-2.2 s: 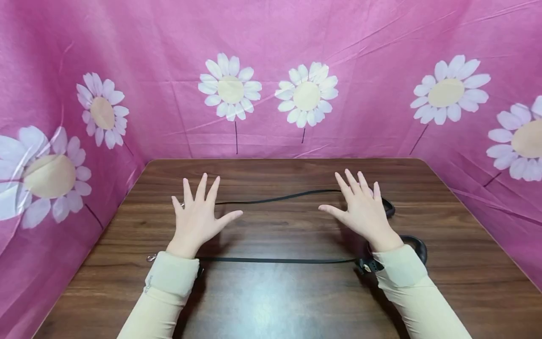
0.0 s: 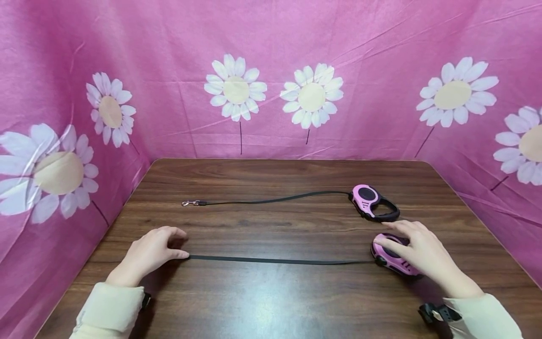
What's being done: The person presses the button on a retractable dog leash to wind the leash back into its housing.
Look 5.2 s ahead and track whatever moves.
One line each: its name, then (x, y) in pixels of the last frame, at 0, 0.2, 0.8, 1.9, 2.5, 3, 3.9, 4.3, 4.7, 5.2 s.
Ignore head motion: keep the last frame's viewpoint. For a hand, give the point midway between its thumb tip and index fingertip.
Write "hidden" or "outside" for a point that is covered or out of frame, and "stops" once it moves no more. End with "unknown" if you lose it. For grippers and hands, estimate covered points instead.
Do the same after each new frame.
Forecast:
pink retractable dog leash: (395, 254) (395, 254) (396, 255) (398, 254) (397, 254) (394, 248) (394, 227) (398, 219) (396, 217) (394, 215)
left hand: (191, 249) (188, 254) (181, 258) (177, 261) (174, 262) (175, 250) (175, 237) (175, 232) stops
right hand: (389, 235) (394, 243) (408, 257) (415, 271) (418, 281) (413, 270) (412, 251) (411, 239) (411, 236) (407, 234)

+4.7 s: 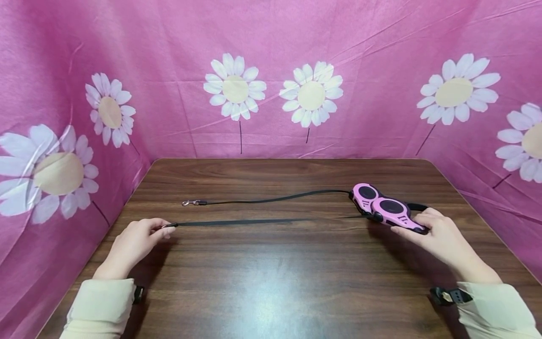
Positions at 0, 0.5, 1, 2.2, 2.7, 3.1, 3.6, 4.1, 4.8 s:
pink retractable dog leash: (396, 216) (394, 214) (390, 213) (383, 212) (381, 212) (377, 212) (374, 212) (372, 211) (363, 209)
left hand: (175, 231) (176, 230) (179, 230) (184, 231) (184, 232) (185, 228) (187, 225) (190, 225) (197, 221)
right hand: (411, 235) (408, 233) (403, 232) (394, 229) (394, 230) (391, 230) (388, 229) (385, 228) (377, 225)

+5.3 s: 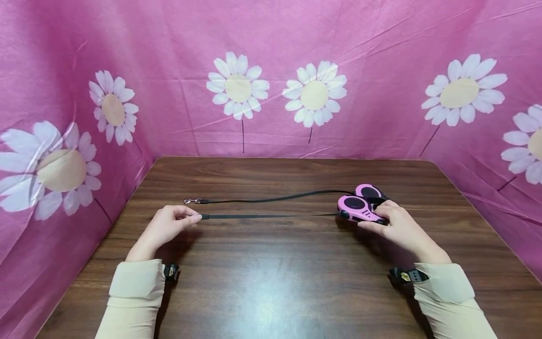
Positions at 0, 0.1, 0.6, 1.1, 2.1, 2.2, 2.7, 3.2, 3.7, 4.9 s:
pink retractable dog leash: (362, 210) (362, 210) (359, 210) (357, 210) (354, 210) (354, 210) (351, 210) (349, 211) (346, 211) (337, 214)
left hand: (202, 219) (202, 219) (204, 218) (206, 219) (212, 219) (213, 219) (217, 219) (219, 220) (222, 221) (235, 223)
right hand: (377, 228) (377, 228) (373, 228) (370, 228) (363, 227) (363, 227) (364, 229) (360, 228) (359, 230) (354, 235)

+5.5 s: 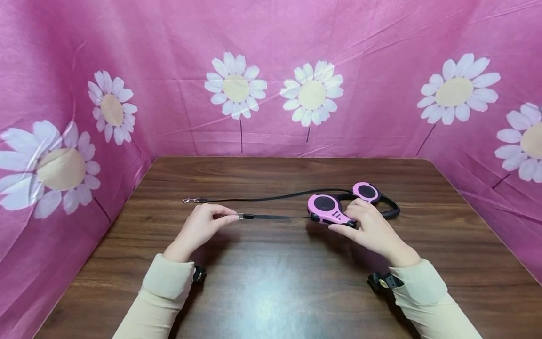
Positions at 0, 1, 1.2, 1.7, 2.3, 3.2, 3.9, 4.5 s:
pink retractable dog leash: (332, 210) (328, 206) (326, 206) (321, 209) (316, 211) (309, 217) (304, 228) (299, 243)
left hand: (242, 219) (250, 214) (252, 215) (259, 218) (266, 220) (273, 225) (267, 241) (261, 260)
right hand: (350, 231) (344, 226) (343, 227) (336, 230) (333, 233) (325, 238) (320, 254) (317, 267)

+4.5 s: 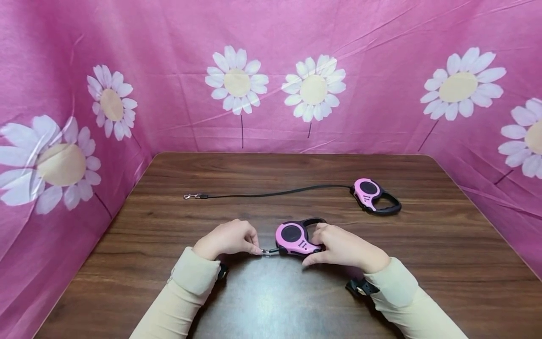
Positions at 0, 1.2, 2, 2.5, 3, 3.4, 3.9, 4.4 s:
left hand: (263, 256) (244, 213) (215, 182) (205, 192) (201, 196) (201, 200) (200, 201) (201, 194)
right hand: (319, 264) (343, 208) (380, 186) (385, 197) (384, 208) (381, 213) (378, 216) (382, 211)

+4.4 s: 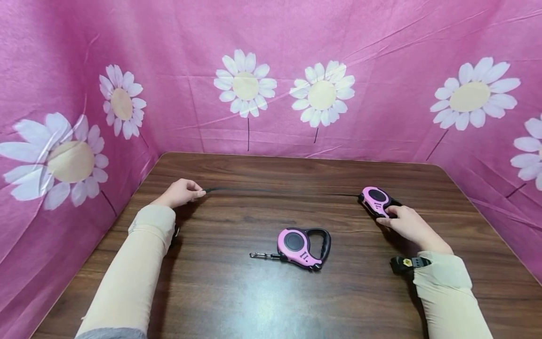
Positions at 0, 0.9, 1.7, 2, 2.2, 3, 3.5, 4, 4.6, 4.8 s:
pink retractable dog leash: (383, 204) (390, 196) (394, 192) (395, 190) (394, 190) (394, 187) (389, 187) (387, 186) (383, 187) (381, 187)
left hand: (206, 195) (205, 184) (196, 181) (198, 183) (198, 183) (201, 181) (208, 182) (210, 182) stops
right hand: (388, 219) (397, 211) (400, 209) (404, 209) (404, 207) (402, 203) (400, 204) (397, 202) (392, 203) (390, 203)

